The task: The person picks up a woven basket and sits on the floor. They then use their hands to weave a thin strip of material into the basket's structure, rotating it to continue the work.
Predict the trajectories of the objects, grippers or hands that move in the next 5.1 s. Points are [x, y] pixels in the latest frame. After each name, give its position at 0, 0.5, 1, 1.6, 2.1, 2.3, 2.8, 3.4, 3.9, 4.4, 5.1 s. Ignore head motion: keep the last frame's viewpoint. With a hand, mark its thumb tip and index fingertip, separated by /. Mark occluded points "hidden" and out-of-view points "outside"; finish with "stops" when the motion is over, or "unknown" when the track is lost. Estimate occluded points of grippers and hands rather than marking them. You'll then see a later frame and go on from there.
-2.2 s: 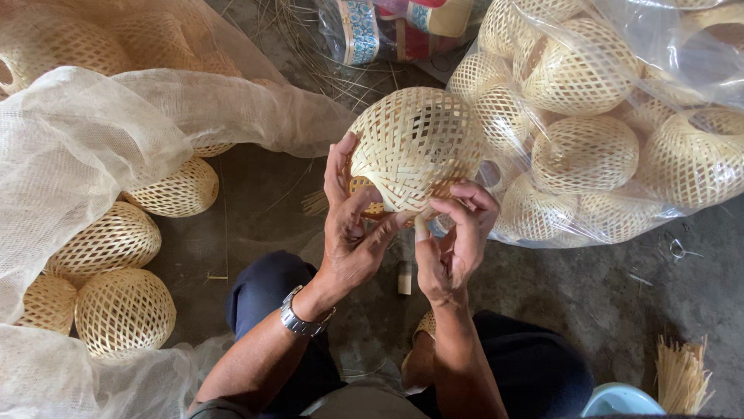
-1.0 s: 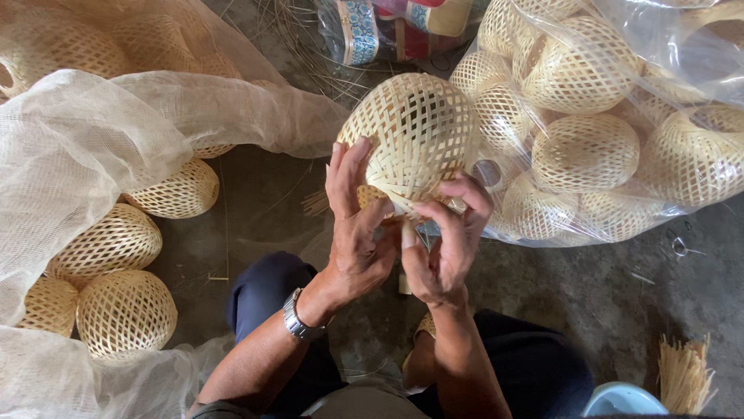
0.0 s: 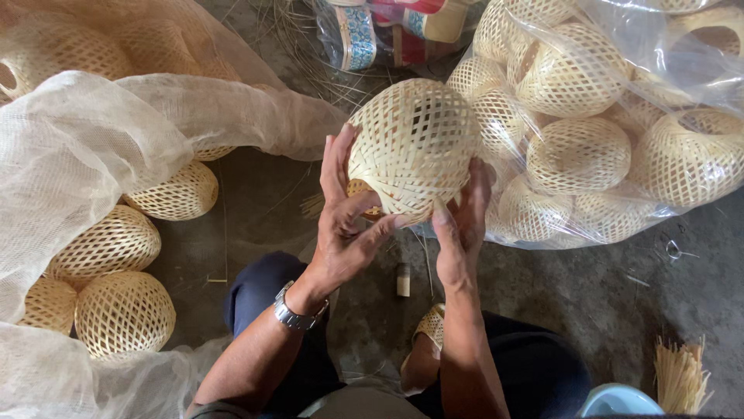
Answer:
round woven bamboo basket: [413, 149] [410, 145] [397, 146] [396, 146] [388, 140] [393, 145] [398, 138] [395, 138] [407, 143] stops
left hand: [403, 221]/[390, 218] [402, 220]/[391, 210] [396, 218]/[392, 207] [398, 216]/[376, 204] [396, 216]/[386, 206] [402, 216]/[387, 205] [398, 222]/[388, 208] [400, 218]/[386, 215] stops
right hand: [438, 213]/[478, 165] [404, 223]/[418, 199] [399, 228]/[409, 205] [401, 222]/[413, 195] [398, 222]/[410, 199] [398, 224]/[406, 197] [400, 220]/[414, 197] [428, 205]/[460, 159] [407, 230]/[412, 196] [404, 229]/[408, 206] [407, 241]/[408, 209]

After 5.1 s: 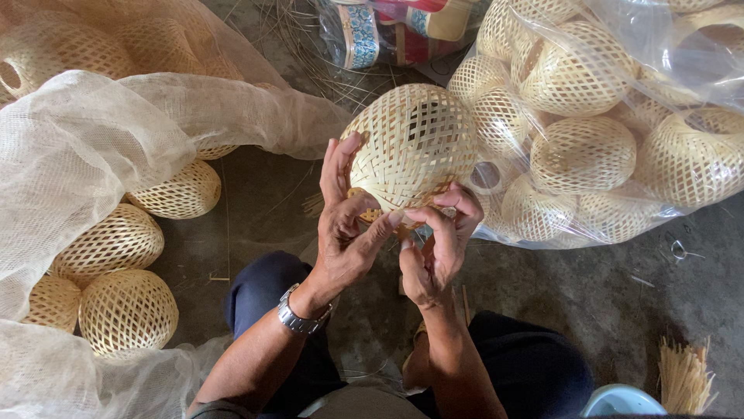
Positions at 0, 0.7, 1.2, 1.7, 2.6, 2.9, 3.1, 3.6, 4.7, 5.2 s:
left hand: [399, 219]/[391, 219] [403, 220]/[393, 216] [403, 221]/[397, 207] [403, 222]/[394, 213] [401, 229]/[399, 216] [403, 223]/[387, 216] [402, 224]/[388, 222] [405, 225]/[390, 223] [401, 226]/[391, 211] [410, 237]/[394, 225]
right hand: [410, 243]/[412, 211] [412, 234]/[417, 205] [411, 234]/[403, 202] [406, 237]/[399, 208] [409, 232]/[415, 211] [405, 234]/[412, 207] [403, 235]/[410, 212] [414, 232]/[418, 203] [402, 227]/[408, 209] [448, 217]/[471, 160]

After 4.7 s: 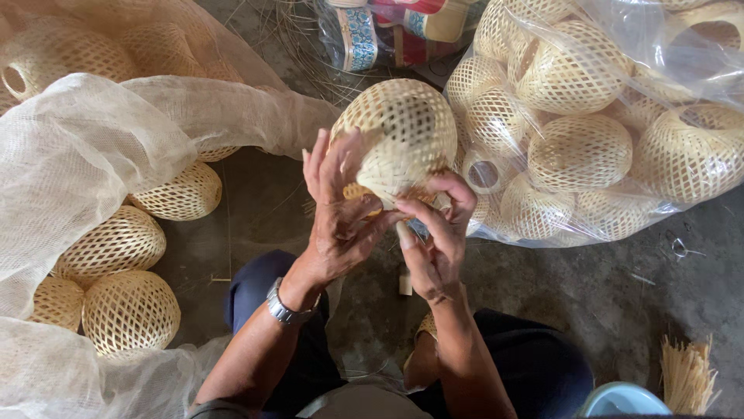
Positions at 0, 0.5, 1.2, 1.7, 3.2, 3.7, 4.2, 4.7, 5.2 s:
round woven bamboo basket: [395, 144] [408, 151] [396, 163] [390, 164] [398, 157] [405, 156] [414, 162] [420, 165] [421, 164]
left hand: [398, 220]/[387, 206] [407, 231]/[390, 219] [400, 223]/[385, 212] [402, 223]/[387, 212] [407, 230]/[383, 216] [406, 234]/[389, 218] [411, 236]/[394, 220] [409, 239]/[389, 223] [401, 235]/[387, 219]
right hand: [399, 222]/[404, 203] [444, 211]/[466, 156] [396, 225]/[410, 201] [402, 234]/[409, 203] [395, 233]/[408, 210] [409, 231]/[430, 206] [409, 232]/[431, 212] [415, 234]/[440, 216] [401, 236]/[420, 216]

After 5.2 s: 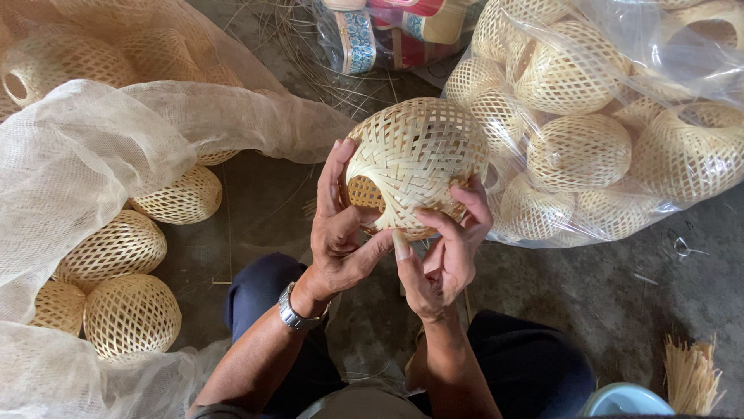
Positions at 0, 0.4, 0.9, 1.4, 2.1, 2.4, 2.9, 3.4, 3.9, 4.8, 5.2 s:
round woven bamboo basket: [416, 165] [413, 164] [409, 163] [400, 158] [392, 159] [398, 162] [406, 164] [404, 161] [414, 165] [412, 166] [405, 165]
right hand: [397, 237]/[416, 217] [398, 234]/[417, 219] [401, 234]/[421, 213] [400, 232]/[415, 211] [396, 229]/[413, 211] [402, 221]/[422, 206] [405, 226]/[424, 206] [404, 230]/[425, 212] [419, 220]/[448, 198] [407, 233]/[436, 207] [400, 236]/[417, 213]

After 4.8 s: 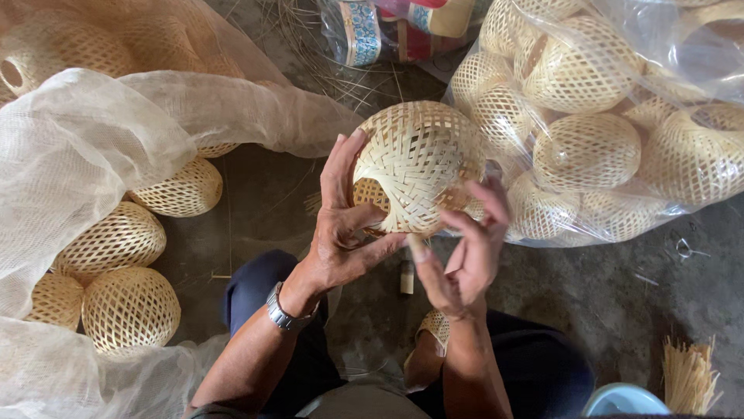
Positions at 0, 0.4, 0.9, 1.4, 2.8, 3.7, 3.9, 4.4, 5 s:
round woven bamboo basket: [417, 166] [410, 166] [409, 168] [404, 165] [410, 168] [412, 171] [408, 169] [433, 178] [413, 159]
left hand: [408, 243]/[388, 230] [404, 240]/[386, 228] [407, 240]/[386, 228] [406, 238]/[385, 228] [408, 244]/[386, 231] [407, 245]/[386, 231] [403, 243]/[381, 230] [407, 262]/[395, 234] [404, 232]/[393, 213]
right hand: [410, 235]/[440, 209] [404, 238]/[421, 215] [402, 235]/[421, 224] [414, 233]/[432, 209] [412, 235]/[436, 209] [411, 235]/[435, 214] [405, 237]/[428, 219] [493, 219]/[517, 162] [403, 235]/[428, 213]

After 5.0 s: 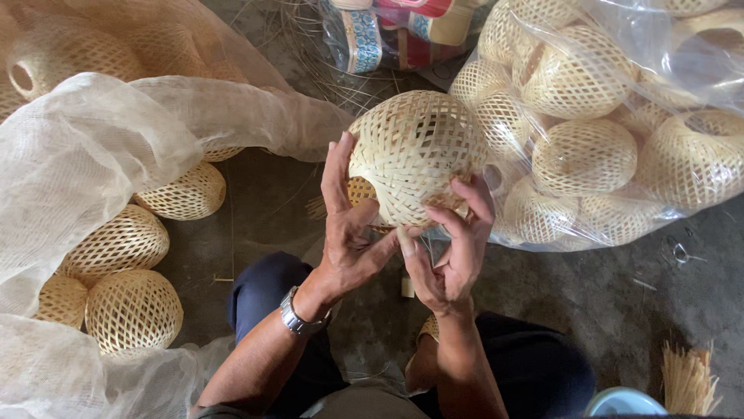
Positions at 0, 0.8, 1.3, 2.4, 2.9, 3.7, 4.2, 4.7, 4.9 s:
left hand: [408, 230]/[397, 211] [408, 227]/[397, 206] [401, 224]/[395, 207] [427, 225]/[397, 218] [412, 226]/[414, 195] [421, 224]/[400, 214] stops
right hand: [406, 233]/[431, 210] [400, 231]/[418, 209] [404, 230]/[424, 204] [409, 225]/[426, 200] [416, 218]/[442, 198] [413, 222]/[429, 204] [407, 219]/[434, 195] [404, 219]/[429, 198] [404, 218]/[424, 195]

